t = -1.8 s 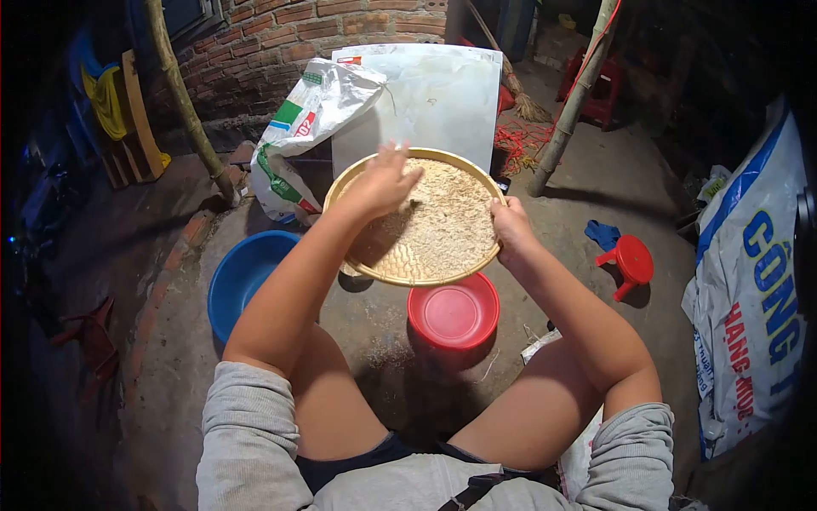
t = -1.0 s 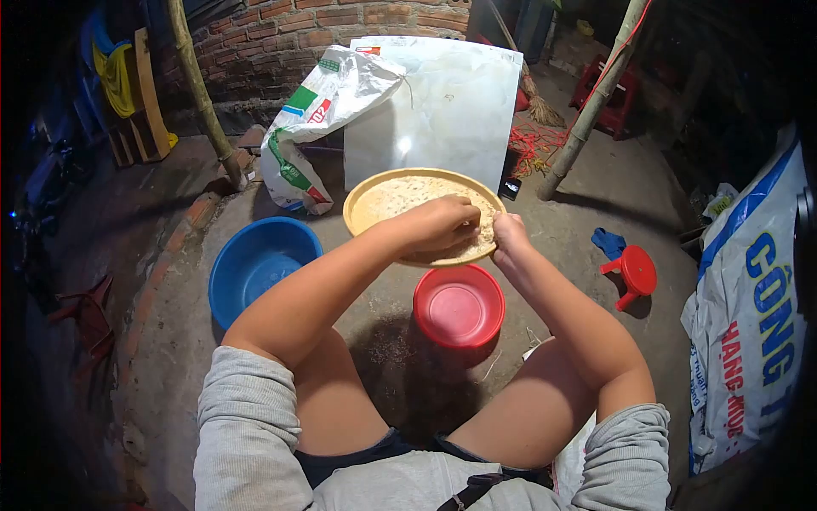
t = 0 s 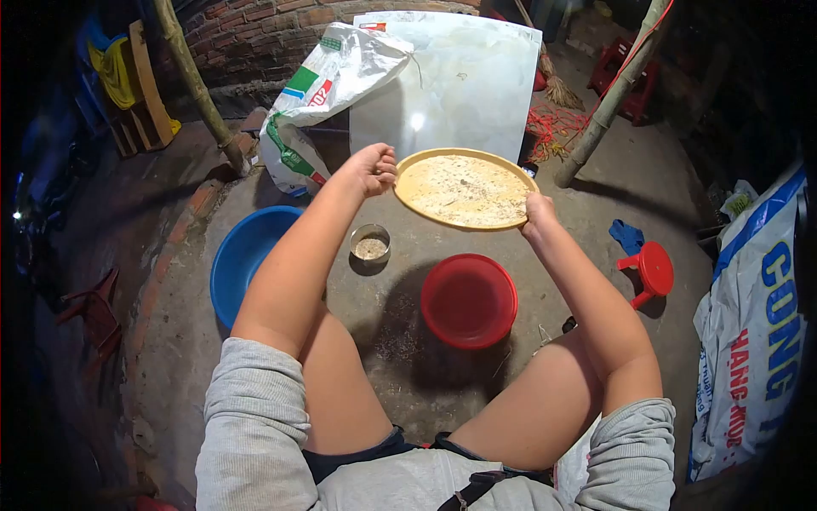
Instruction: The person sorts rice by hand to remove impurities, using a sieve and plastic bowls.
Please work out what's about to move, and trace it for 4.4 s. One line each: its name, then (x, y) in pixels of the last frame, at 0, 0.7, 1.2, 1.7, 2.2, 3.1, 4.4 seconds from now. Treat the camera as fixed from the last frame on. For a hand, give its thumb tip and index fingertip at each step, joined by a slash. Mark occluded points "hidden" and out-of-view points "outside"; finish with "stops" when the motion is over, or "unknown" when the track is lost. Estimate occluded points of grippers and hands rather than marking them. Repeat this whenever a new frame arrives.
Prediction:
round yellow sieve tray: (466, 189) (472, 182) (463, 187) (444, 196) (481, 207) (472, 219) (501, 210)
left hand: (393, 149)/(384, 153) (346, 175)/(340, 186) (383, 138)/(387, 154) (390, 157)/(399, 164) (410, 177)/(416, 179) (413, 173)/(426, 169) (432, 163)/(441, 153)
right hand: (523, 196)/(518, 190) (531, 186)/(523, 183) (535, 178)/(529, 181) (531, 186)/(517, 191) (551, 194)/(536, 200) (568, 223)/(562, 217) (586, 213)/(568, 211)

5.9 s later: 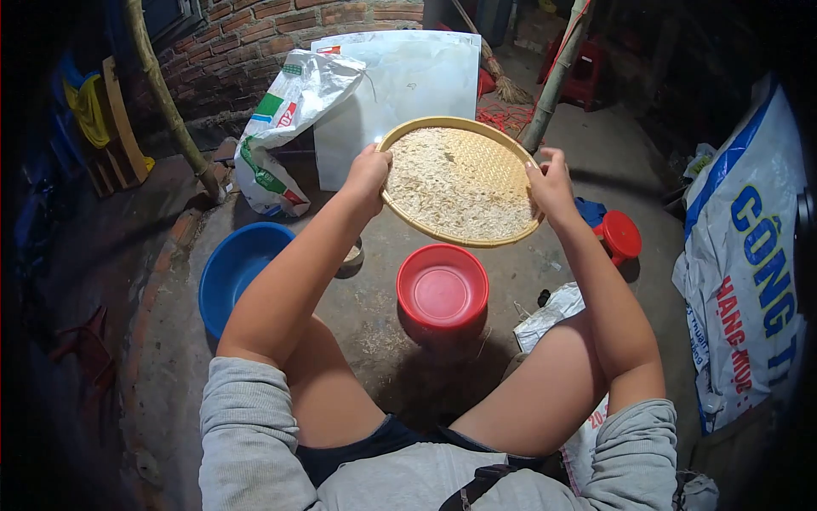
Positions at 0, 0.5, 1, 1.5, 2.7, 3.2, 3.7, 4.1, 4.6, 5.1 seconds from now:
round yellow sieve tray: (460, 180) (451, 186) (454, 176) (392, 171) (211, 200) (293, 206) (418, 272) (446, 296) (454, 298) (461, 270)
left hand: (392, 158)/(397, 149) (394, 161)/(395, 155) (390, 176)/(391, 167) (337, 181)/(339, 172) (179, 224)/(181, 213) (241, 206)/(244, 199) (369, 260)/(370, 255) (396, 277)/(398, 275) (408, 289)/(414, 291) (412, 237)/(425, 257)
right hand: (531, 164)/(534, 161) (473, 204)/(488, 203) (435, 204)/(430, 196) (431, 167)/(424, 157) (340, 230)/(329, 218) (363, 160)/(349, 173) (462, 249)/(458, 245) (486, 279)/(481, 276) (492, 293)/(496, 294) (491, 288)/(493, 297)

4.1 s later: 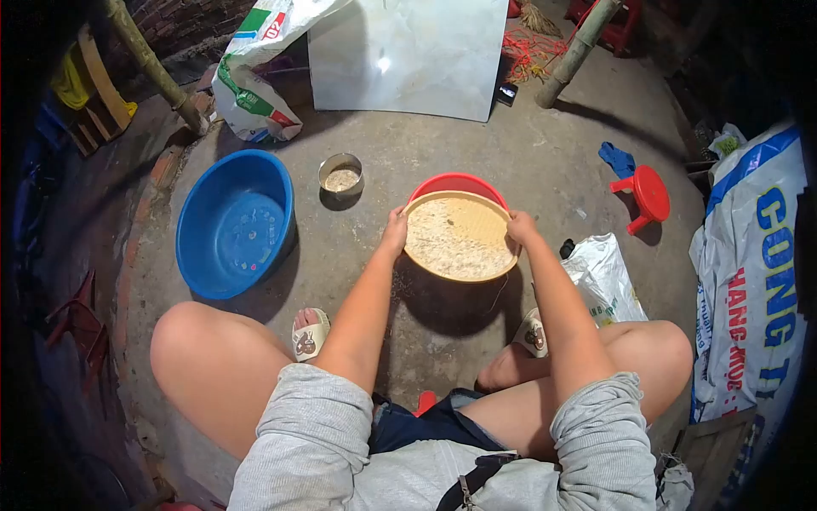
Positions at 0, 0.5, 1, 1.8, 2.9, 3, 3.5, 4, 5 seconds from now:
round yellow sieve tray: (461, 236) (470, 240) (482, 209) (490, 196) (393, 187) (387, 204) (414, 238) stops
red plastic bowl: (457, 221) (457, 221) (457, 221) (457, 221) (497, 206) (515, 207) (471, 176) (415, 188) (511, 178)
left hand: (403, 212)/(404, 208) (417, 226)/(423, 229) (428, 165)/(442, 190) (453, 126)/(465, 145) (352, 205)/(345, 190) (348, 225)/(343, 211) (372, 252)/(364, 245) (348, 201)/(363, 187) (356, 231)/(356, 228)
right hand: (508, 220)/(503, 216) (515, 239)/(520, 241) (514, 232)/(515, 243) (504, 216)/(496, 222) (524, 241)/(526, 233) (534, 241)/(534, 235) (511, 211)/(523, 197) (470, 205)/(480, 190) (510, 217)/(504, 223)

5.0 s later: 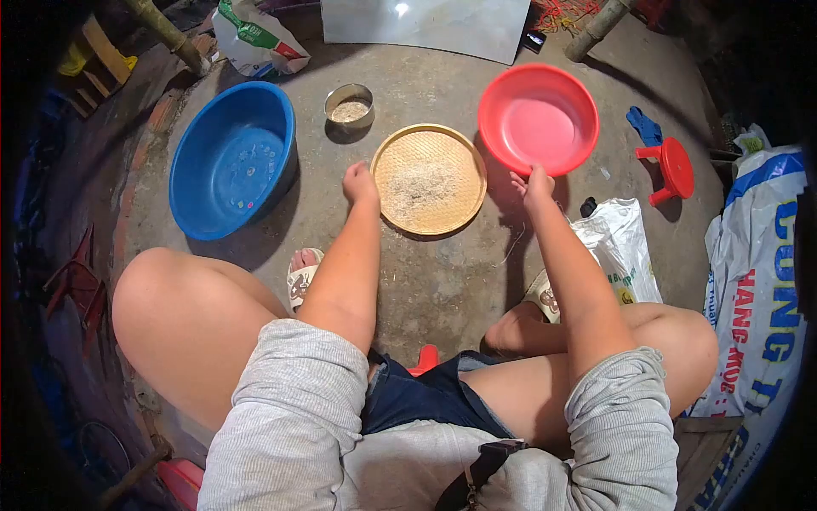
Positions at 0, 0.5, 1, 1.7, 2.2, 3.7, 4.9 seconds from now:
round yellow sieve tray: (429, 179) (429, 178) (428, 179) (454, 192) (453, 196) (453, 201) (428, 191)
red plastic bowl: (537, 121) (555, 149) stops
left hand: (362, 164)/(363, 162) (370, 174)/(371, 172) (372, 161)/(375, 163) (383, 178)/(387, 184) (379, 181)/(385, 191) (382, 191)/(382, 198) (361, 178)/(369, 190)
right hand: (533, 162)/(527, 168) (525, 169)/(514, 184) (479, 179)/(482, 180) (509, 165)/(507, 180) (514, 165)/(508, 183) (504, 172)/(504, 186) (483, 169)/(485, 176)

